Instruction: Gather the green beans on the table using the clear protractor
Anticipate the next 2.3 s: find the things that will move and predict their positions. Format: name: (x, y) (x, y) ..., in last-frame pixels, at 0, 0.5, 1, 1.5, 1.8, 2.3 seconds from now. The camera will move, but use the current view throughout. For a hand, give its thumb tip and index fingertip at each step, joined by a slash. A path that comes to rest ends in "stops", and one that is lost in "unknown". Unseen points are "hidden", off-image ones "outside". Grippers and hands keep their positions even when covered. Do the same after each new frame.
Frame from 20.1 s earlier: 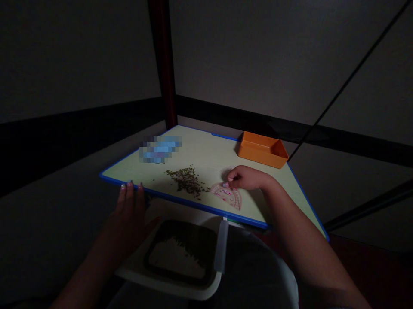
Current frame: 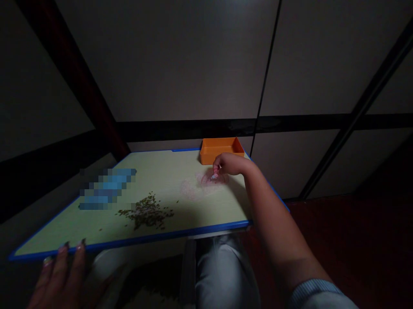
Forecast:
clear pink protractor: (212, 179) (202, 198) (196, 194) (194, 189) (191, 187) (183, 193)
right hand: (219, 175)/(216, 177) (207, 191)/(202, 196) (199, 191)/(199, 192) (199, 185)/(198, 188) (194, 182)/(197, 185) (184, 187)/(190, 193)

